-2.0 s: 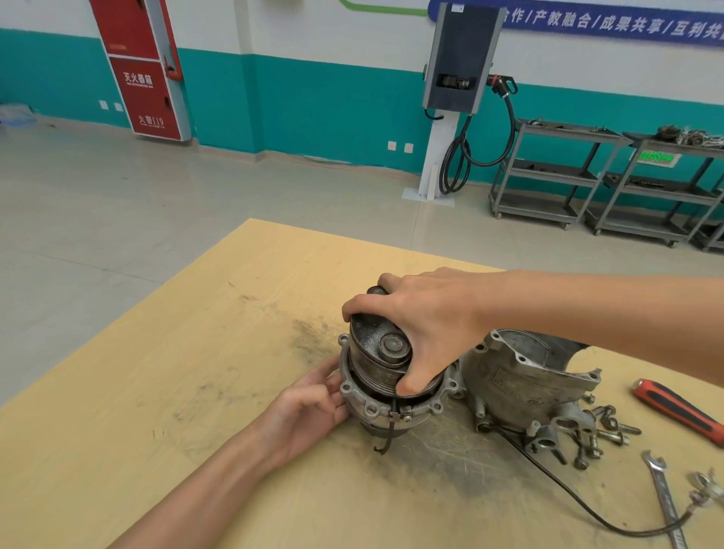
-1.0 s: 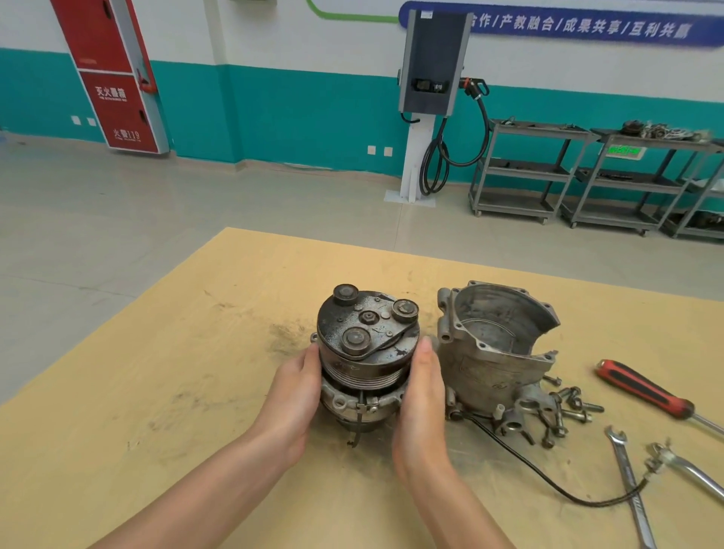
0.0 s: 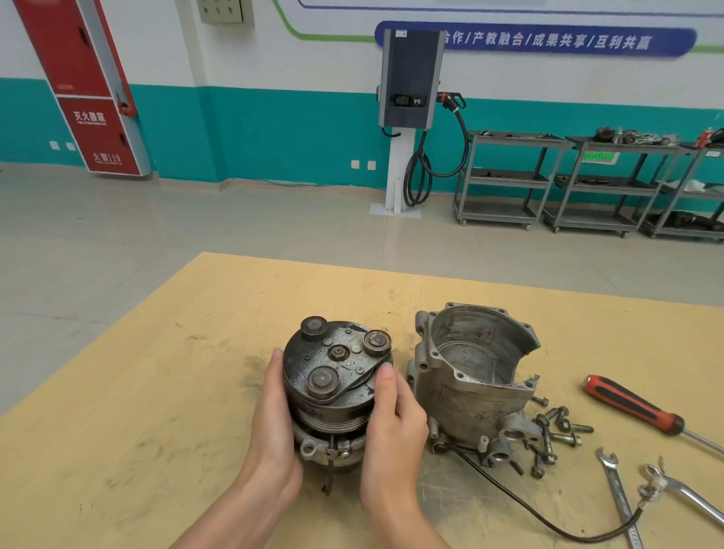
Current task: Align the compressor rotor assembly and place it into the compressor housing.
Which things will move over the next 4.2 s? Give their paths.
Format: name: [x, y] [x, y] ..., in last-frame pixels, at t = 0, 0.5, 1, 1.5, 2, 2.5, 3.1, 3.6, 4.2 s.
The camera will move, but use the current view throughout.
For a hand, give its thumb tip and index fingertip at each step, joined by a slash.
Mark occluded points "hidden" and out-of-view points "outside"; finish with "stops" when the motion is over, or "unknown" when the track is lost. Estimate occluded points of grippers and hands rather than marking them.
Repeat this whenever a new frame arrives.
compressor rotor assembly with pulley: [334, 388] [335, 359] [522, 240] [500, 290] [503, 297] [498, 303] [517, 296] [506, 304] [496, 305]
left hand: [284, 346]/[335, 352] [270, 309]/[332, 302] [468, 180]/[501, 204] [454, 243]/[486, 263] [454, 245]/[460, 271] [446, 249]/[448, 269] [460, 241]/[458, 257] [457, 249]/[455, 271] [442, 252]/[447, 279]
right hand: [380, 358]/[366, 356] [408, 324]/[364, 326] [599, 192]/[551, 227] [556, 252]/[519, 275] [558, 265]/[521, 279] [556, 267]/[519, 280] [583, 255]/[538, 270] [565, 268]/[524, 280] [551, 268]/[519, 283]

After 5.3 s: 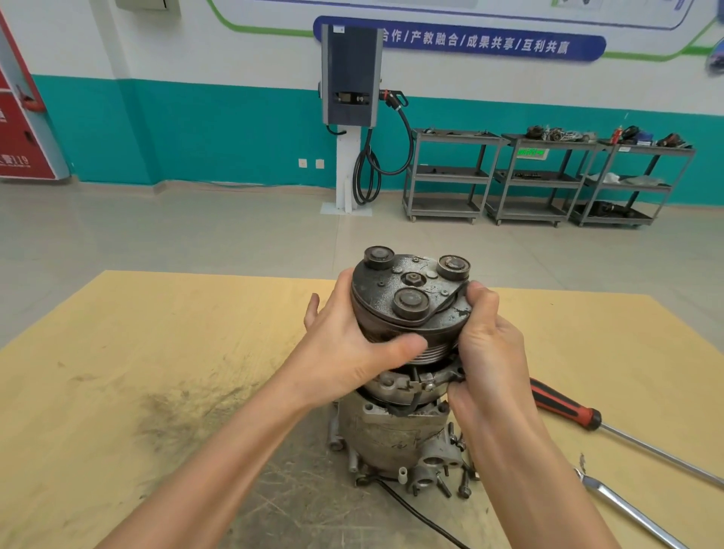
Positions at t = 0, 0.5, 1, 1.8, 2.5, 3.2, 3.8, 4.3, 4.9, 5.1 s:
left hand: [441, 336]/[391, 270] [439, 347]/[387, 273] [436, 335]/[386, 263] [421, 343]/[380, 279] [427, 340]/[377, 274] [438, 326]/[399, 275] [443, 323]/[400, 271] [425, 348]/[395, 271] [417, 348]/[393, 272] [418, 347]/[394, 271]
right hand: [461, 279]/[426, 293] [462, 282]/[425, 295] [468, 270]/[428, 295] [459, 277]/[421, 303] [416, 407]/[429, 418] [408, 399]/[406, 412] [495, 279]/[487, 262] [455, 285]/[431, 278] [459, 297]/[434, 270] [461, 299]/[431, 273]

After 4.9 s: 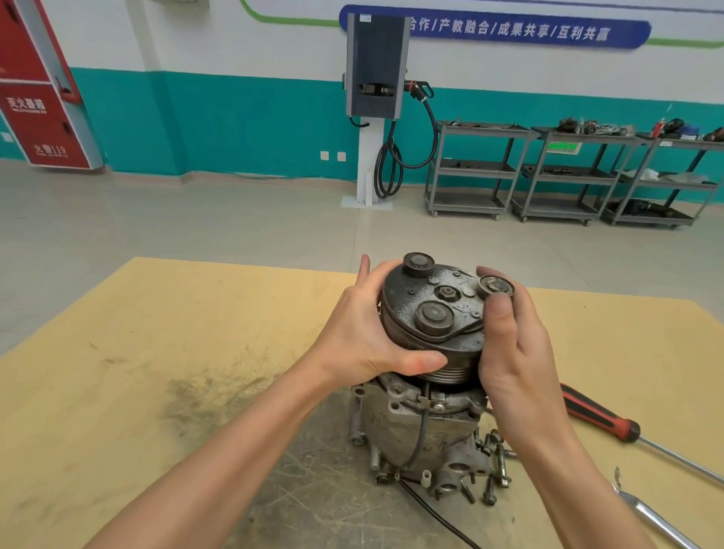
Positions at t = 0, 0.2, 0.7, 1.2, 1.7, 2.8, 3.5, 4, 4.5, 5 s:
left hand: [449, 349]/[422, 267] [450, 348]/[423, 267] [457, 355]/[430, 269] [427, 274]/[420, 243] [404, 248]/[439, 263] [391, 254]/[428, 262] [416, 262]/[431, 257] [417, 240]/[451, 267] [401, 252]/[439, 269] [389, 261]/[424, 267]
right hand: [501, 297]/[468, 266] [503, 299]/[465, 270] [492, 327]/[474, 266] [451, 383]/[490, 235] [436, 352]/[488, 244] [431, 357]/[474, 248] [452, 371]/[479, 278] [433, 352]/[480, 279] [443, 353]/[469, 274] [431, 357]/[463, 271]

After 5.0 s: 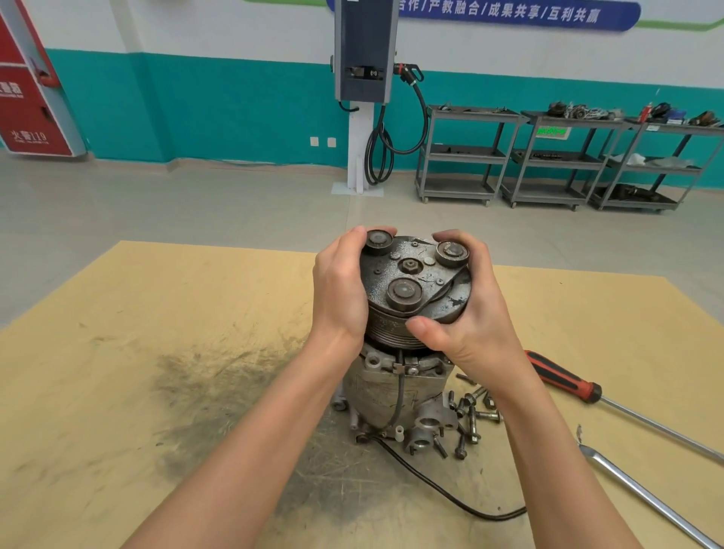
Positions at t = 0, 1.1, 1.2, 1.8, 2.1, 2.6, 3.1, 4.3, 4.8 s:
left hand: [363, 232]/[398, 238] [362, 229]/[399, 238] [371, 222]/[408, 236] [299, 247]/[331, 244] [360, 346]/[346, 274] [368, 369]/[349, 287] [379, 190]/[416, 223] [369, 213]/[418, 244] [369, 211]/[415, 243]
right hand: [396, 315]/[433, 241] [400, 314]/[436, 244] [406, 312]/[441, 247] [393, 344]/[379, 215] [390, 328]/[366, 229] [396, 337]/[373, 204] [400, 307]/[452, 219] [409, 286]/[444, 207] [405, 288]/[442, 215]

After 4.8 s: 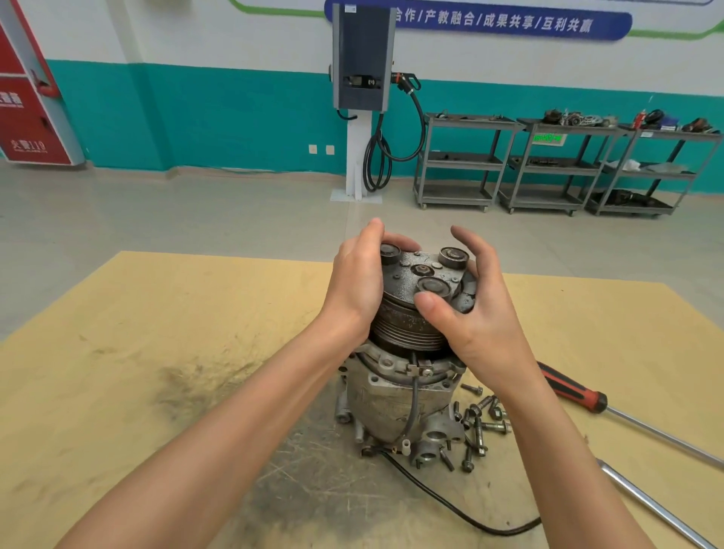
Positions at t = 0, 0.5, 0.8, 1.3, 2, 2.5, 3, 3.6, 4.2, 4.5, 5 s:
left hand: [374, 223]/[419, 254] [394, 216]/[435, 259] [390, 217]/[433, 258] [381, 227]/[421, 254] [379, 221]/[421, 253] [364, 231]/[410, 251] [365, 226]/[411, 253] [357, 245]/[399, 255] [361, 232]/[406, 255] [362, 237]/[407, 255] [360, 240]/[406, 257]
right hand: [412, 301]/[447, 226] [392, 297]/[461, 228] [396, 299]/[460, 228] [417, 298]/[445, 225] [428, 283]/[451, 234] [433, 281]/[449, 224] [427, 286]/[452, 226] [415, 288]/[445, 222] [421, 290]/[453, 220] [428, 296]/[457, 229] [426, 286]/[448, 222]

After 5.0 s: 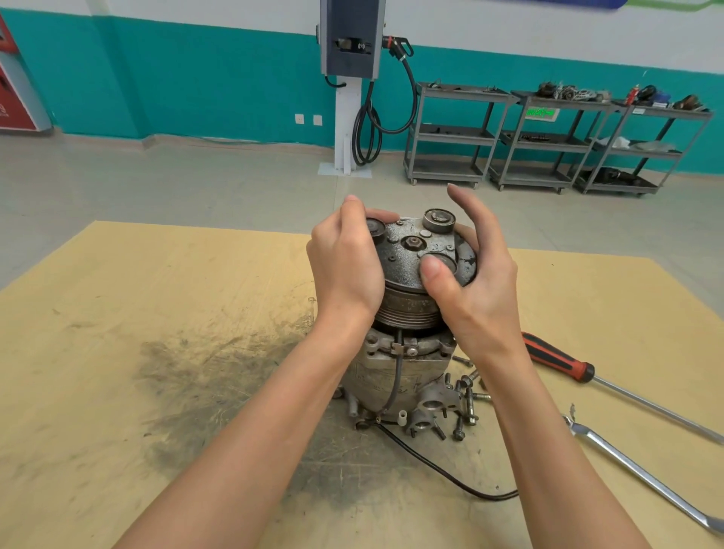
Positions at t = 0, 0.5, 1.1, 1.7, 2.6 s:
left hand: [354, 205]/[403, 224] [357, 199]/[405, 224] [358, 186]/[410, 219] [352, 184]/[407, 216] [446, 276]/[392, 184]
right hand: [426, 253]/[449, 187] [425, 248]/[447, 187] [434, 246]/[453, 184] [434, 247]/[452, 177] [467, 282]/[477, 190]

